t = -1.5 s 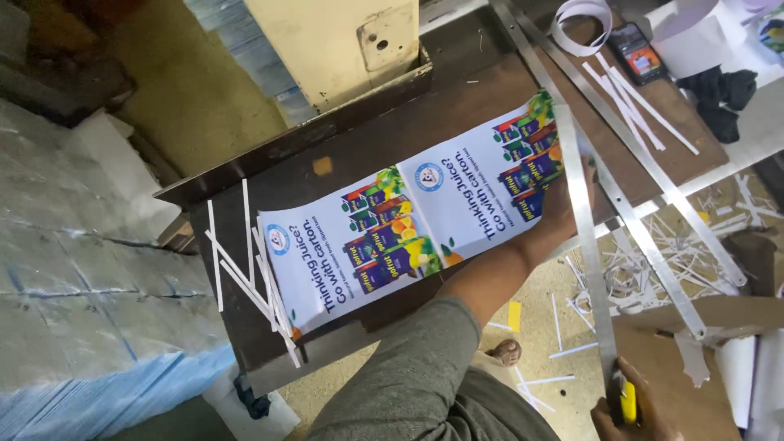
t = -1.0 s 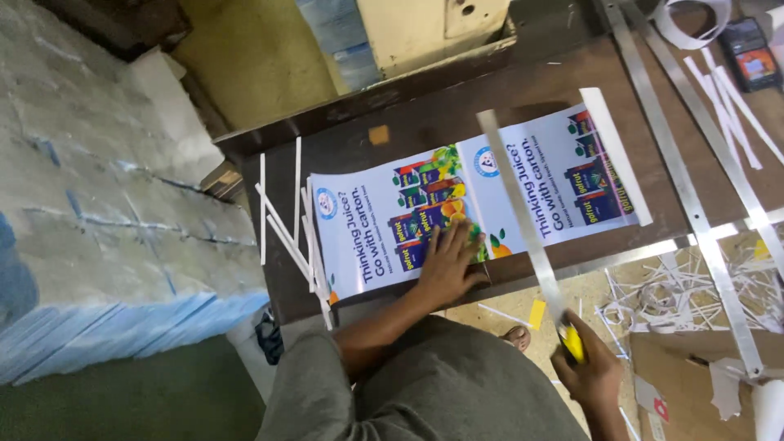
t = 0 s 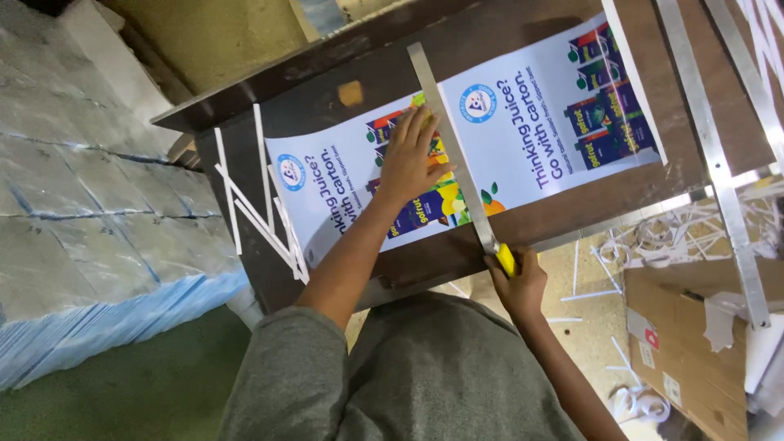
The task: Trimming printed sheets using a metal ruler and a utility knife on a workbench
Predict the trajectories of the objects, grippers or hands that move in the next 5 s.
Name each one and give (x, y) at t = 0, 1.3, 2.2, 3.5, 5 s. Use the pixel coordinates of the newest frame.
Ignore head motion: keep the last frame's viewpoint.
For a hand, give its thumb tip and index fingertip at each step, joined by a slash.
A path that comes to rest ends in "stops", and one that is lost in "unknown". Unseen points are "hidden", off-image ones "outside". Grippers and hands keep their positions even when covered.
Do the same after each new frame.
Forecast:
metal ruler: (454, 153) (470, 185) (472, 189) (468, 183) (471, 193)
yellow utility knife: (505, 258) (518, 249) stops
left hand: (459, 166)/(438, 115) (459, 151)/(440, 101) stops
right hand: (488, 261)/(513, 252) (493, 249)/(519, 272) stops

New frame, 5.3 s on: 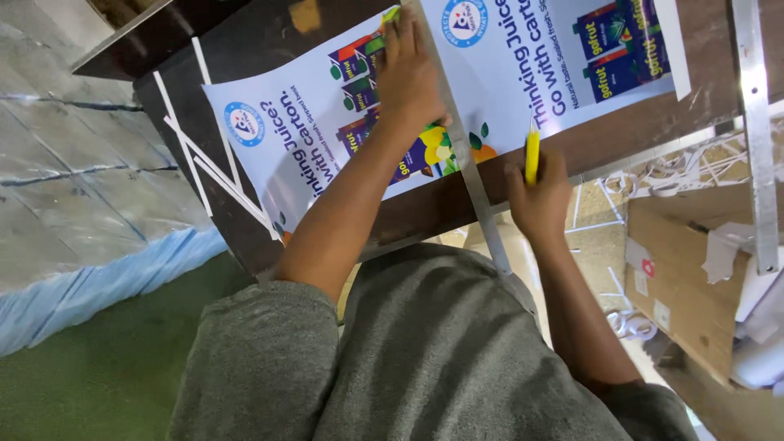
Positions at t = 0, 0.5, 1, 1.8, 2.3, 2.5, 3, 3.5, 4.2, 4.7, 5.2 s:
metal ruler: (457, 132) (454, 109) (457, 110) (454, 111) (450, 110) (449, 111) (446, 113) (442, 113) (444, 117) (445, 119) (446, 124)
yellow utility knife: (532, 154) (448, 1) (440, 19) (479, 163) (517, 206) (516, 222) (483, 230) (480, 233) (500, 216) stops
printed juice poster sheet: (441, 100) (441, 100) (441, 100) (441, 100) (441, 100) (441, 100) (336, 130) (334, 126) stops
left hand: (453, 119)/(415, 17) (454, 122)/(418, 14) (456, 120)/(421, 14) (440, 99)/(416, 17) (454, 122)/(413, 15) (450, 109)/(424, 25) (446, 97)/(415, 35) (443, 100)/(411, 36) (444, 111)/(410, 28) stops
right hand: (513, 168)/(532, 162) (453, 21)/outside (450, 36)/(439, 1) (479, 176)/(477, 148) (516, 226)/(522, 199) (514, 236)/(521, 219) (479, 230)/(490, 209) (474, 235)/(485, 216) (483, 218)/(484, 221) stops

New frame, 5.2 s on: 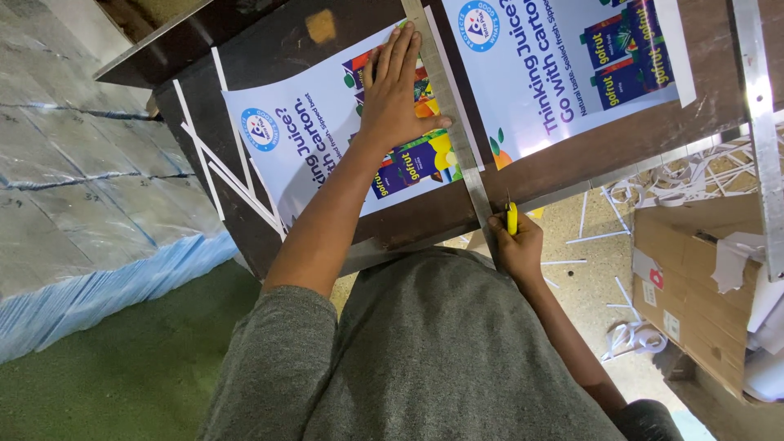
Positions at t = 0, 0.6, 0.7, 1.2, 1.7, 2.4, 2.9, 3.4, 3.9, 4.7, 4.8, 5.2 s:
metal ruler: (456, 130) (456, 128) (455, 129) (456, 128) (455, 128) (460, 128) (462, 117) (464, 114) (463, 119) (458, 122) (451, 119) (452, 102)
yellow utility knife: (512, 218) (513, 217) (513, 217) (513, 218) (513, 218) (506, 117) (457, 9) (448, 18) (458, 69) (503, 213) (515, 213) (488, 219)
single juice poster: (566, 64) (566, 64) (566, 64) (566, 64) (566, 64) (589, 37) outside stops
left hand: (456, 118)/(417, 34) (458, 120)/(416, 35) (456, 119)/(416, 35) (457, 120)/(417, 35) (456, 120)/(417, 36) (460, 120)/(419, 27) (461, 126)/(421, 27) (461, 124)/(425, 26) (461, 127)/(422, 22) (456, 124)/(417, 24) (453, 125)/(410, 45) (295, 172)/(280, 171)
right hand: (494, 221)/(493, 227) (495, 221)/(494, 226) (495, 220)/(494, 226) (496, 221)/(496, 227) (496, 221)/(496, 230) (501, 131)/(514, 113) (453, 23)/outside (458, 34)/(446, 5) (473, 85)/(459, 58) (513, 233)/(508, 198) (525, 244)/(521, 206) (489, 231)/(501, 221)

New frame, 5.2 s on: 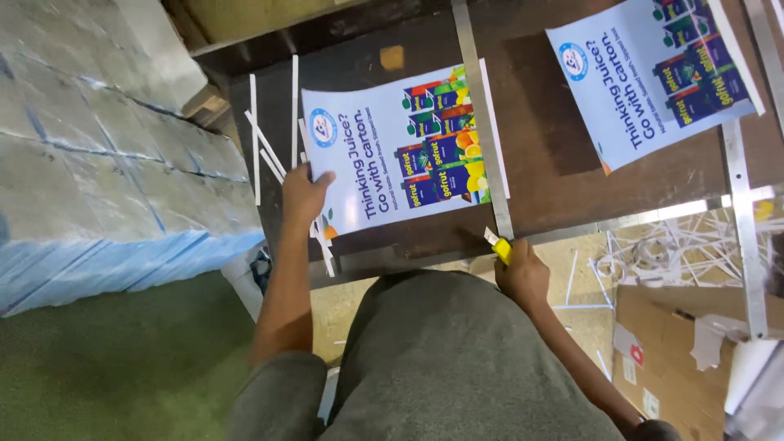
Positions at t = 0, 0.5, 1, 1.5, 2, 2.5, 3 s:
metal ruler: (485, 141) (667, 128) outside outside outside outside outside
yellow utility knife: (501, 249) (631, 297) outside outside outside outside outside
printed juice poster sheet: (394, 149) (289, 123) (688, 66) (651, 72) (518, 77) (762, 64) outside
single juice poster: (652, 76) (652, 76) (652, 76) (651, 88) (530, 83) (779, 73) outside
left hand: (340, 175)/(325, 173) (234, 200)/(224, 186) (571, 99)/(564, 93) (573, 113)/(559, 111) (482, 122)/(462, 105) (703, 117)/(670, 113) outside
right hand: (500, 260)/(514, 252) (619, 299)/(636, 271) (768, 338)/outside outside outside outside outside

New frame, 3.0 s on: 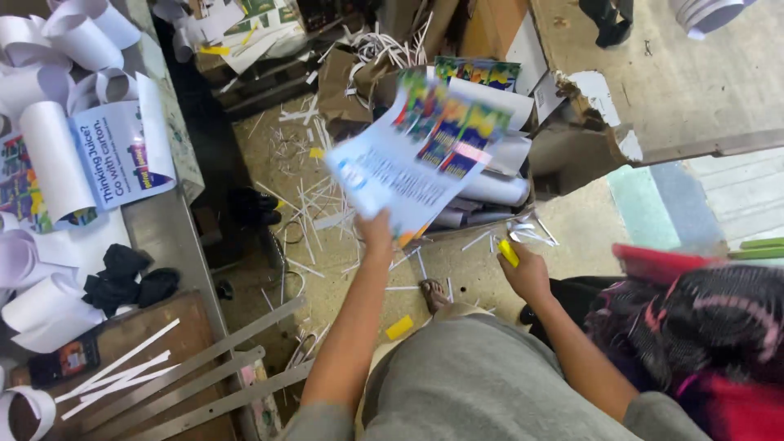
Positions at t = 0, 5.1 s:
left hand: (401, 206)/(379, 203) outside/(278, 424)

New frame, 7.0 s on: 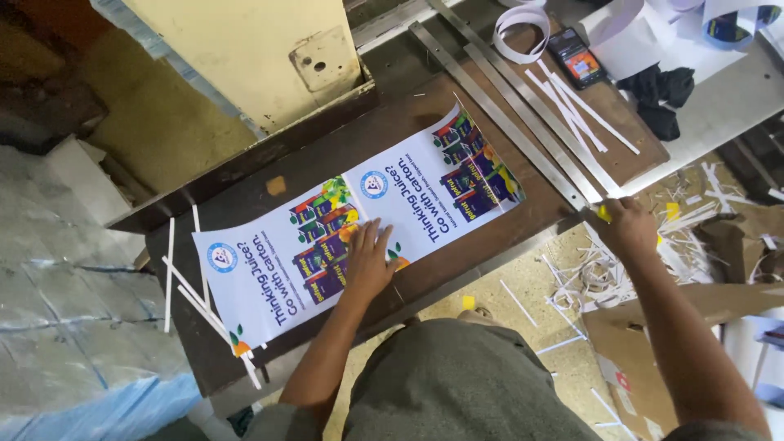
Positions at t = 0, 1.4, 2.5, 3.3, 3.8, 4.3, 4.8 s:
metal ruler: (545, 137) (382, 237) (362, 229) (361, 233) (360, 221) (368, 231) (369, 233)
yellow utility knife: (601, 212) (456, 341) (430, 317) (426, 309) stops
left hand: (401, 258)/(388, 225) (347, 221)/(333, 203) (371, 241)/(341, 191) (370, 241)/(347, 197) (371, 238)/(339, 184) stops
right hand: (585, 211)/(603, 204) (438, 337)/(453, 337) (416, 319)/(419, 311) (413, 311)/(417, 307) (409, 303)/(413, 306) stops

